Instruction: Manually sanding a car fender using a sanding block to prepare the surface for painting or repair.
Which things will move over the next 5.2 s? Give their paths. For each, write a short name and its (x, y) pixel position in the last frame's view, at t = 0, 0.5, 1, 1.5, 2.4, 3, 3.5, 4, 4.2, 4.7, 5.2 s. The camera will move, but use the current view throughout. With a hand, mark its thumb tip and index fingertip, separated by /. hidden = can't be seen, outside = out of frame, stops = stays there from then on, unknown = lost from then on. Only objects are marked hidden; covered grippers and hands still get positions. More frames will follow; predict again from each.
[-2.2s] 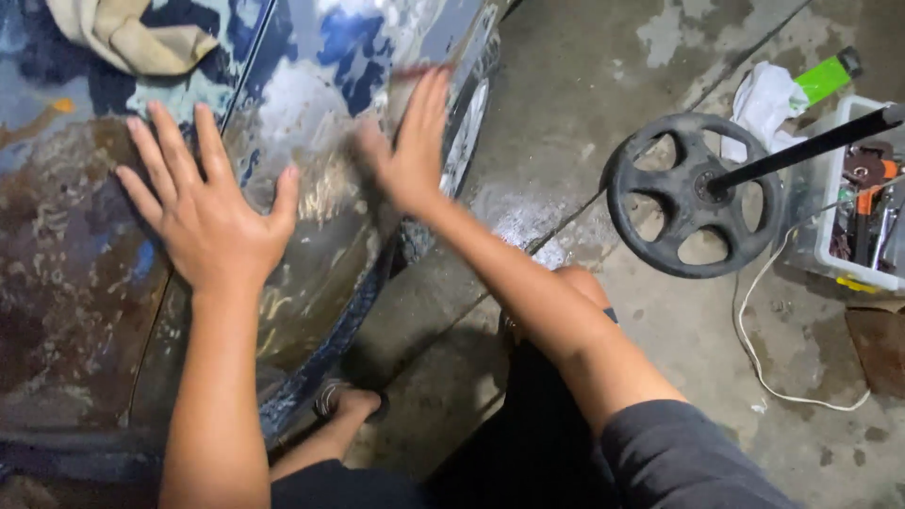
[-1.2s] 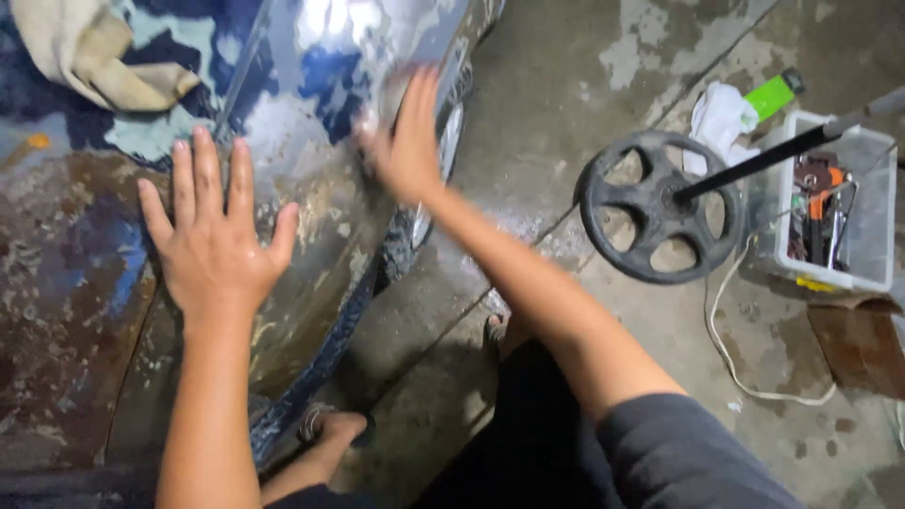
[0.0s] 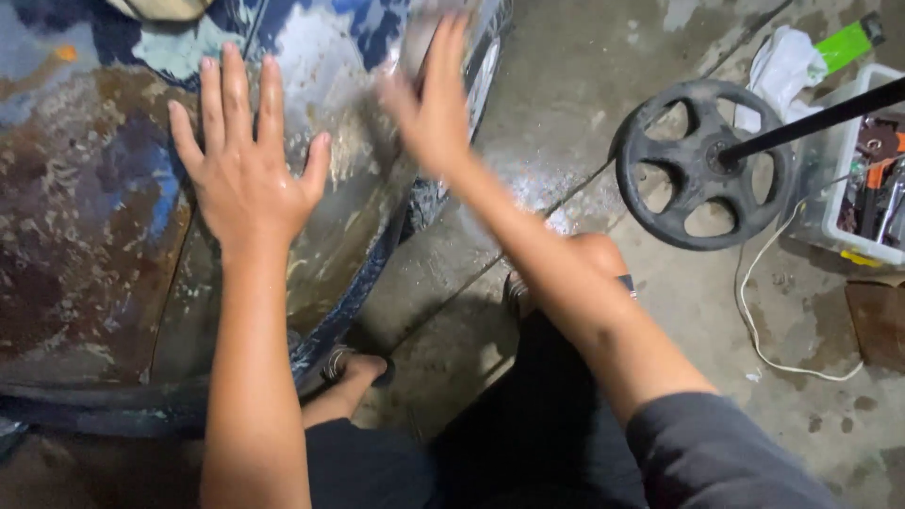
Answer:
sanding block with reddish-brown sandpaper: (427, 38) (375, 191) (462, 58) (392, 160) (430, 104) (462, 59) (399, 148) (438, 109) (424, 115) (392, 166) (417, 140)
right hand: (381, 83)/(449, 19) (343, 243)/(391, 170) (434, 74)/(473, 61) (350, 220)/(409, 145) (383, 142)/(451, 89) (422, 81)/(476, 55) (361, 208)/(409, 140) (405, 118)/(451, 102) (383, 138)/(440, 104) (352, 209)/(403, 158) (381, 168)/(429, 131)

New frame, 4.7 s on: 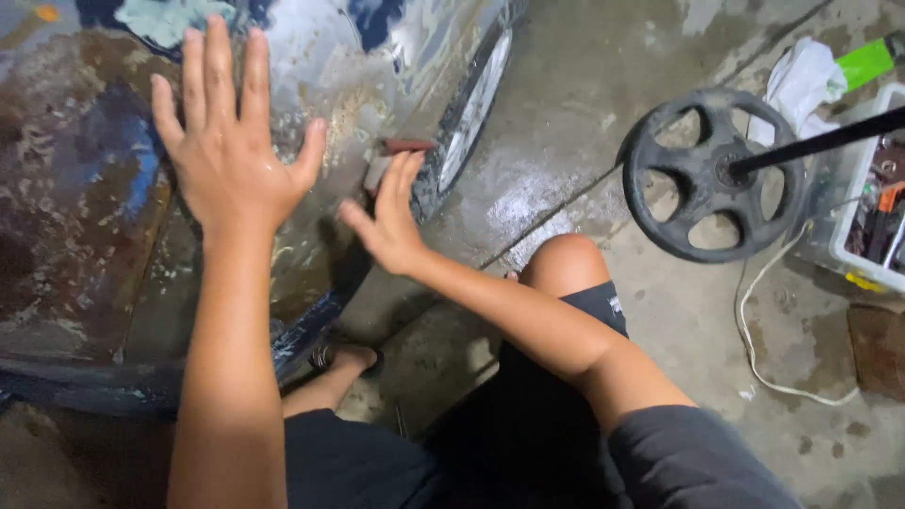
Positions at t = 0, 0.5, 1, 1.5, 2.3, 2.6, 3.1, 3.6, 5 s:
sanding block with reddish-brown sandpaper: (392, 161) (418, 137) (436, 94) (439, 95) (469, 45) (475, 40) (424, 117) (483, 44) (472, 57)
left hand: (315, 112)/(258, 30) (319, 119)/(261, 36) (321, 125)/(264, 43) (328, 115)/(271, 31) (330, 123)/(275, 43) (328, 124)/(274, 42) (328, 117)/(277, 34) (335, 120)/(290, 40) (337, 125)/(282, 41)
right hand: (348, 203)/(403, 154) (380, 162)/(432, 127) (376, 125)/(446, 87) (398, 136)/(455, 87) (433, 70)/(482, 33) (439, 59)/(488, 23) (372, 168)/(437, 98) (451, 61)/(496, 37) (440, 73)/(485, 46)

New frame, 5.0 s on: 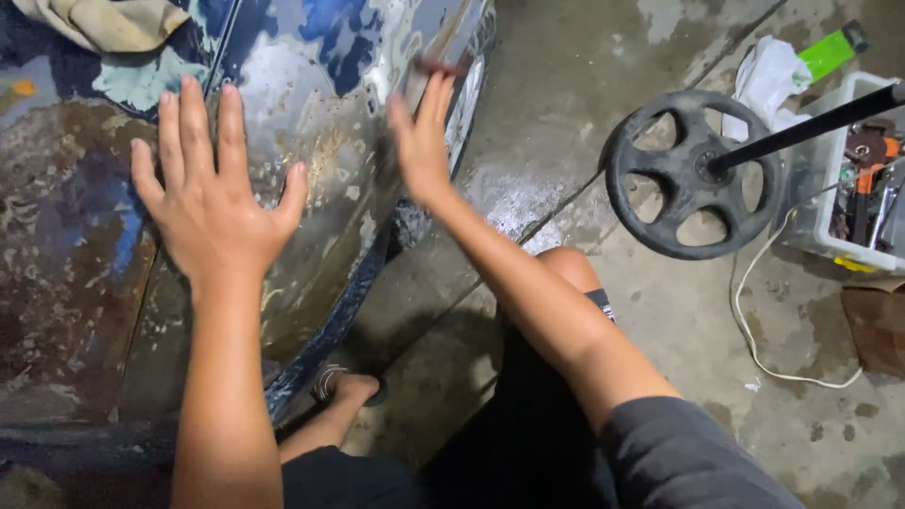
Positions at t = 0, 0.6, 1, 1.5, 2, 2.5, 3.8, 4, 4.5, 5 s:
sanding block with reddish-brown sandpaper: (428, 79) (406, 119) (397, 152) (391, 146) (336, 205) (348, 192) (373, 154) (348, 200) (336, 224) (379, 168)
left hand: (294, 161)/(228, 86) (288, 159)/(217, 90) (290, 158)/(211, 82) (283, 149)/(203, 72) (213, 249)/(138, 204) (210, 276)/(129, 261) (199, 269)/(117, 263) stops
right hand: (397, 98)/(441, 67) (373, 156)/(418, 108) (366, 185)/(407, 141) (354, 182)/(401, 134) (310, 262)/(356, 183) (313, 237)/(366, 177) (331, 191)/(388, 142) (307, 235)/(335, 190) (294, 284)/(319, 207) (323, 200)/(367, 160)

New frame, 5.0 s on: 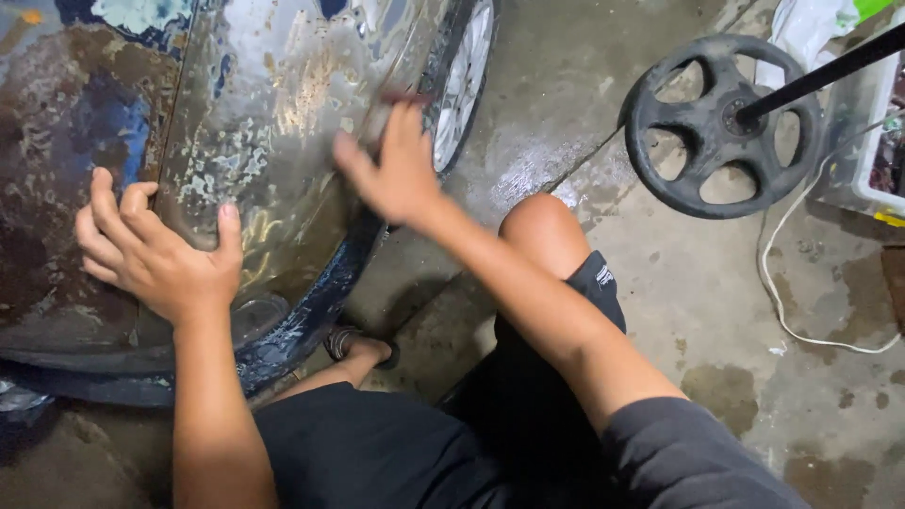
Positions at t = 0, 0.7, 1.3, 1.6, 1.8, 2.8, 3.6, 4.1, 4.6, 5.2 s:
sanding block with reddish-brown sandpaper: (392, 113) (345, 172) (383, 105) (389, 92) (432, 32) (431, 65) (372, 143) (391, 110) (350, 223) (391, 141)
left hand: (224, 197)/(155, 189) (224, 197)/(153, 188) (229, 200)/(165, 193) (231, 197)/(164, 191) (236, 198)/(174, 191) (224, 197)/(158, 187) (226, 197)/(165, 187) (220, 200)/(167, 193) (216, 199)/(166, 187) (176, 203)/(148, 183)
right hand: (338, 140)/(382, 109) (317, 236)/(354, 157) (336, 140)/(386, 95) (341, 122)/(370, 85) (394, 50)/(441, 26) (425, 97)/(434, 57) (320, 205)/(366, 140) (347, 149)/(390, 103) (310, 290)/(341, 223) (346, 191)/(383, 137)

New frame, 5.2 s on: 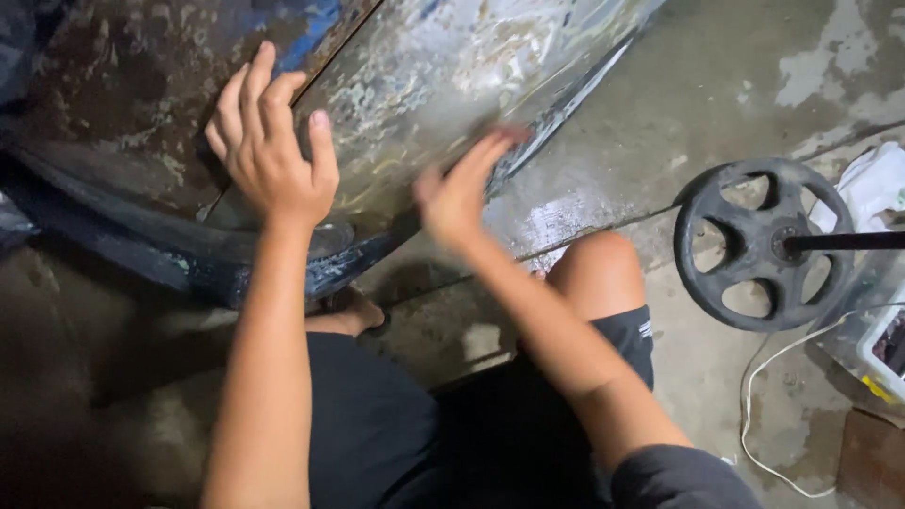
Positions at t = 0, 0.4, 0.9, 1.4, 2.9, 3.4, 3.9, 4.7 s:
sanding block with reddish-brown sandpaper: (498, 140) (473, 148) (555, 86) (549, 87) (461, 168) (425, 207) (438, 197) (428, 200)
left hand: (319, 108)/(303, 77) (318, 107)/(302, 76) (322, 113)/(305, 80) (331, 105)/(302, 71) (314, 112)/(302, 84) (317, 120)/(303, 91) (322, 125)/(305, 99) (327, 124)/(305, 99)
right hand: (434, 167)/(491, 133) (408, 193)/(467, 143) (502, 97)/(552, 82) (496, 101)/(546, 80) (387, 227)/(441, 158) (359, 272)/(413, 198) (369, 253)/(426, 193) (356, 273)/(411, 191)

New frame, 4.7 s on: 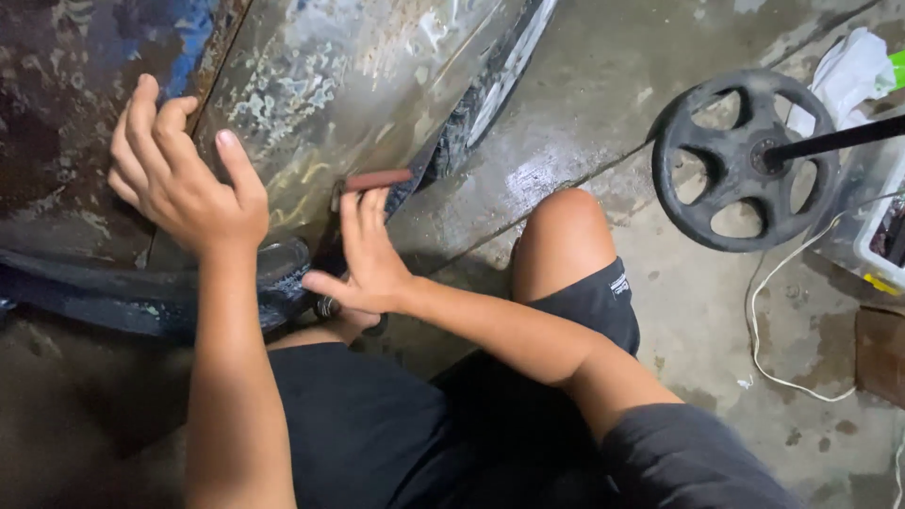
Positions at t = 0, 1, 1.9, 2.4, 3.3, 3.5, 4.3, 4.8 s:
sanding block with reddish-brown sandpaper: (368, 188) (472, 51) outside (328, 116) (318, 100) (334, 96) (364, 51) (314, 193)
left hand: (225, 126)/(196, 102) (222, 127)/(189, 95) (173, 146)/(153, 86) (131, 129)/(90, 83) (116, 150)/(92, 102) (119, 149)/(94, 103) (108, 150)/(82, 103) (115, 151)/(92, 101)
right hand: (305, 277)/(348, 181) (402, 78)/(461, 42) (410, 34)/outside (293, 224)/(296, 135) (309, 182)/(280, 124) (276, 181)/(291, 111) (315, 128)/(311, 83) (320, 274)/(299, 192)

